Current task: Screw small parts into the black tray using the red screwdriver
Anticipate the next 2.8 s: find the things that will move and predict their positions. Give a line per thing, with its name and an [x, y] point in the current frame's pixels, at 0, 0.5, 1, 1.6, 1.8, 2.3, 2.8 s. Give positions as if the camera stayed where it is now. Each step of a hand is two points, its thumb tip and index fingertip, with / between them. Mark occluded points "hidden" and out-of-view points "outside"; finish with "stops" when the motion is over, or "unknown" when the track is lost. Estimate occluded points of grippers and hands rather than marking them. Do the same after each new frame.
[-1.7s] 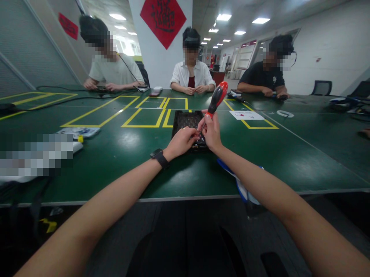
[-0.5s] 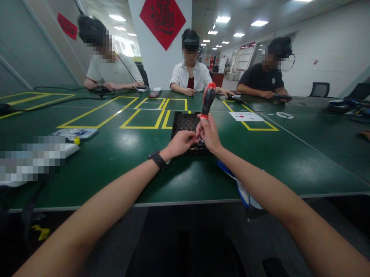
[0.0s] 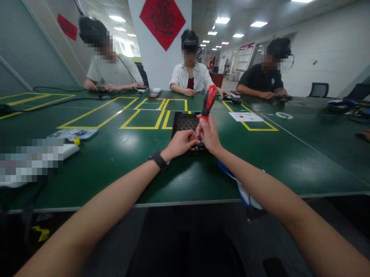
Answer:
red and black screwdriver: [206, 109] [207, 109] [208, 108] [205, 109] [194, 106] [162, 124] [162, 123]
left hand: [200, 142]/[196, 141] [201, 142]/[196, 141] [200, 141]/[199, 140] [199, 133]/[199, 132] [185, 119]/[187, 123] [159, 131]/[159, 134] [160, 129]/[159, 134]
right hand: [202, 119]/[198, 118] [203, 118]/[199, 118] [204, 118]/[199, 117] [200, 116]/[197, 114] [197, 115]/[192, 112] [171, 149]/[172, 166] [211, 166]/[197, 165]

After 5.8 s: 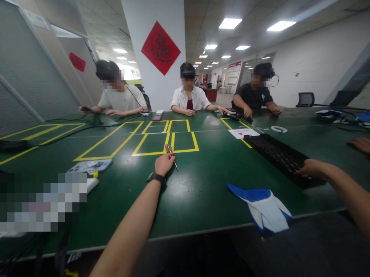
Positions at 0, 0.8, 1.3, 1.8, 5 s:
right hand: [296, 172]/[302, 173] [298, 173]/[306, 177] [292, 162]/[293, 160] [307, 171]/[304, 171] [304, 170]/[307, 169]

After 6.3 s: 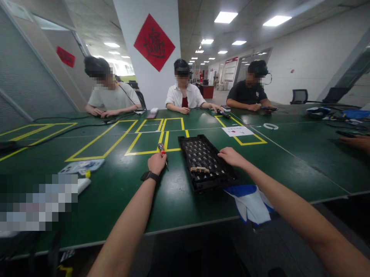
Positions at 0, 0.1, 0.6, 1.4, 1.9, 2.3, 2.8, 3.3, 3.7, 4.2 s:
red and black screwdriver: [163, 152] [161, 150] [165, 135] [206, 148] stops
black tray: [204, 161] [193, 161] [185, 159] stops
small tan metallic part: [199, 169] [199, 169] [199, 169] [180, 166] [185, 160] [187, 157] stops
left hand: [165, 154]/[164, 160] [164, 153]/[164, 159] [167, 147]/[165, 148] [181, 168]/[181, 164] [190, 164]/[189, 162] [187, 165]/[185, 171] [186, 170]/[185, 171] [187, 167]/[186, 170] [187, 168]/[187, 168] [184, 176]/[185, 171]
right hand: [217, 154]/[221, 161] [208, 155]/[211, 161] [197, 147]/[199, 146] [206, 151]/[210, 152] [188, 161]/[186, 159] [193, 154]/[191, 154] stops

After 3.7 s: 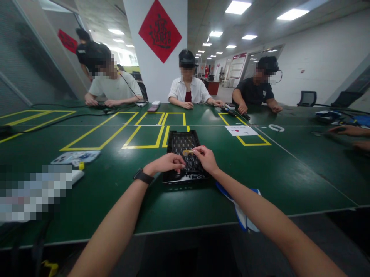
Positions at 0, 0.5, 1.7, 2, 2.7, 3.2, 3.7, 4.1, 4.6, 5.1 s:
small tan metallic part: [188, 152] [188, 153] [188, 153] [188, 153] [192, 149] [188, 151] [185, 158] [182, 172] stops
left hand: [185, 167]/[186, 167] [182, 176]/[184, 169] [180, 174]/[182, 174] [182, 174]/[181, 174] [170, 152]/[172, 143] [171, 151]/[175, 142] stops
right hand: [195, 150]/[193, 151] [195, 151]/[192, 151] [194, 151]/[192, 151] [194, 151]/[192, 152] [194, 154]/[198, 150] [192, 154]/[191, 153] [189, 161]/[187, 159] [188, 171]/[184, 171] stops

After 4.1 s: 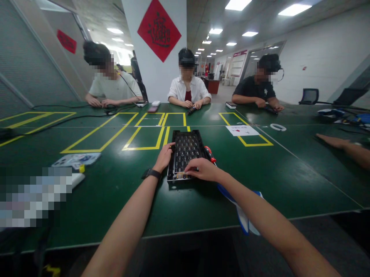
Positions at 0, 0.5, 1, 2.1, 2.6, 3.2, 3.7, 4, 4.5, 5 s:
left hand: [170, 150]/[175, 144] [171, 153]/[175, 143] [172, 152]/[176, 144] [173, 151]/[176, 143] [172, 151]/[176, 144] [172, 151]/[176, 144] [172, 151]/[176, 148] [172, 151]/[176, 149] [173, 151]/[175, 146] [168, 142]/[169, 141]

